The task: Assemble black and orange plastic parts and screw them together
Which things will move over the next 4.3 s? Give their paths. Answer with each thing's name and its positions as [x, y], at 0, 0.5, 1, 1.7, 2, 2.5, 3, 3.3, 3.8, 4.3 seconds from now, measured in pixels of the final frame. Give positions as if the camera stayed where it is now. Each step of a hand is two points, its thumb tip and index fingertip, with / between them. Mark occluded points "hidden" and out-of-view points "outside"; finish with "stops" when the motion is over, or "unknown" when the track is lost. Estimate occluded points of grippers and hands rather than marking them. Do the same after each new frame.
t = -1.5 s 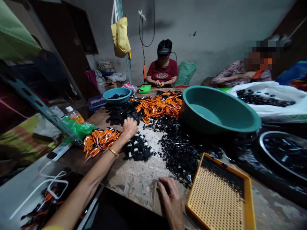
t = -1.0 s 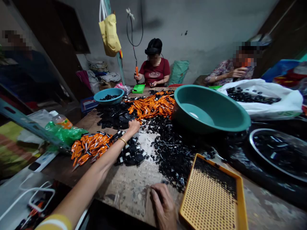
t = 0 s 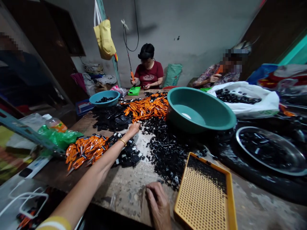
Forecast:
white gearbox with black wheels: [140, 126] [140, 130] [143, 158] [143, 168] [150, 172] [142, 186] [144, 173] [140, 170] [139, 171] [148, 185]
black plastic toy chassis: hidden hidden hidden hidden hidden hidden [132, 154] [136, 172] [135, 176] [144, 186]
left hand: [142, 128]/[141, 126] [141, 133]/[142, 127] [142, 161]/[142, 152] [142, 168]/[141, 165] [138, 157]/[139, 152] [126, 126]/[125, 124] [133, 155]/[135, 156] [139, 175]/[141, 170] [135, 180]/[140, 175] [141, 190]/[147, 184]
right hand: [150, 189]/[146, 190] [152, 185]/[149, 183] [145, 166]/[145, 162] [144, 172]/[145, 168] [152, 174]/[153, 169] [144, 192]/[142, 188] [146, 177]/[147, 173] [141, 173]/[142, 172] [138, 175]/[139, 175] [145, 185]/[147, 183]

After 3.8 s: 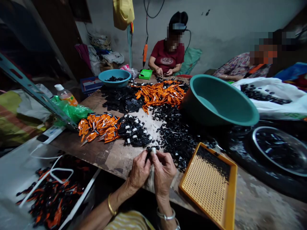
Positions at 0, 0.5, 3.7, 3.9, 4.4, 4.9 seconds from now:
large teal plastic basin: [221, 103] [221, 103] [97, 92] [97, 93] [94, 91] [94, 91]
white gearbox with black wheels: [153, 150] [159, 163] hidden hidden hidden hidden
black plastic toy chassis: [149, 155] [156, 164] hidden hidden hidden hidden
left hand: [148, 157]/[152, 154] [152, 166]/[157, 163] [98, 103]/[100, 101] [101, 104]/[101, 99] [104, 120]/[105, 118] [111, 139]/[114, 136]
right hand: [154, 154]/[154, 154] [158, 163]/[160, 162] unknown

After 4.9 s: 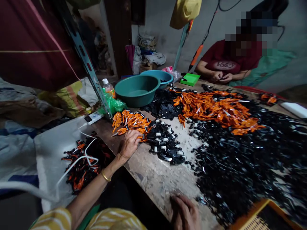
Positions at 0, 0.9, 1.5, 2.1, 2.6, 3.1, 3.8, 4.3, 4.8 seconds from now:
black plastic toy chassis: hidden [178, 197] hidden hidden [265, 221] [184, 216] [174, 205] [196, 209] [249, 218]
left hand: [139, 138]/[143, 137] [156, 141]/[157, 134] [164, 156]/[169, 144] [170, 151]/[178, 141] [205, 153]/[214, 148] [232, 145]/[234, 143] [225, 145]/[232, 147] [233, 135]/[232, 137] [215, 171]/[207, 168]

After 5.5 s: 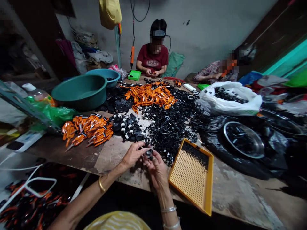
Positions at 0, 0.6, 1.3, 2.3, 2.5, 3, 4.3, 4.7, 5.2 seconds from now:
black plastic toy chassis: [149, 155] [128, 151] [135, 162] [130, 158] [134, 161] [135, 166] [130, 165] stops
left hand: [149, 149]/[150, 149] [133, 155]/[134, 153] [133, 169]/[135, 168] [130, 153]/[132, 155] [133, 157]/[133, 162] [131, 171]/[132, 168] [130, 166]/[128, 169] stops
right hand: [153, 156]/[152, 150] [163, 134]/[171, 129] [135, 169]/[135, 153] [132, 167]/[139, 155] [135, 167]/[139, 153] [136, 173]/[135, 157] [149, 168]/[145, 161] [144, 163]/[148, 157] [144, 165]/[145, 161]

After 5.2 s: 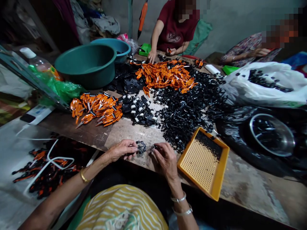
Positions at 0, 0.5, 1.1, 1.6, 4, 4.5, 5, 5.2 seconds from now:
black plastic toy chassis: [141, 148] [146, 152] [144, 151] [144, 151] [156, 154] [153, 151] [150, 147] [149, 142]
orange plastic toy body shell: hidden hidden hidden hidden hidden hidden [113, 124] [125, 129]
left hand: [139, 149]/[137, 150] [143, 155]/[141, 154] [140, 156]/[141, 154] [142, 154]/[140, 155] [113, 120]/[114, 117] [108, 121]/[111, 118] [111, 124]/[111, 119] [124, 129]/[123, 124]
right hand: [155, 149]/[155, 145] [152, 157]/[152, 149] [147, 156]/[145, 148] [145, 158]/[144, 149] [153, 155]/[153, 154] [144, 139]/[139, 128] [143, 148]/[143, 144] [147, 143]/[147, 145]

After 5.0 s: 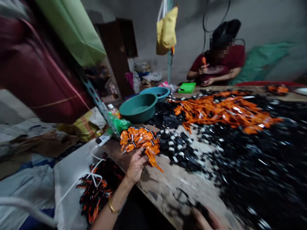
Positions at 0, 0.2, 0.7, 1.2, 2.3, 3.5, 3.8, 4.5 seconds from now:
black plastic toy chassis: [197, 208] [192, 196] [199, 197] [192, 194] [193, 192] [187, 188] [186, 187] [191, 197]
orange plastic toy body shell: [151, 158] [162, 167] [169, 176] [172, 181] [175, 180] [167, 180] [165, 181] [175, 183]
left hand: [149, 157]/[150, 153] [161, 167]/[161, 160] [167, 178]/[165, 167] [171, 186]/[169, 173] [172, 185]/[170, 165] [176, 185]/[166, 170] [174, 186]/[163, 172] [175, 192]/[169, 170]
right hand: [184, 202]/[184, 196] [190, 197]/[191, 201] [196, 195]/[199, 201] [188, 194]/[192, 202] [190, 193]/[196, 203] [186, 191]/[189, 192] [186, 192]/[194, 189] [189, 196]/[186, 203]

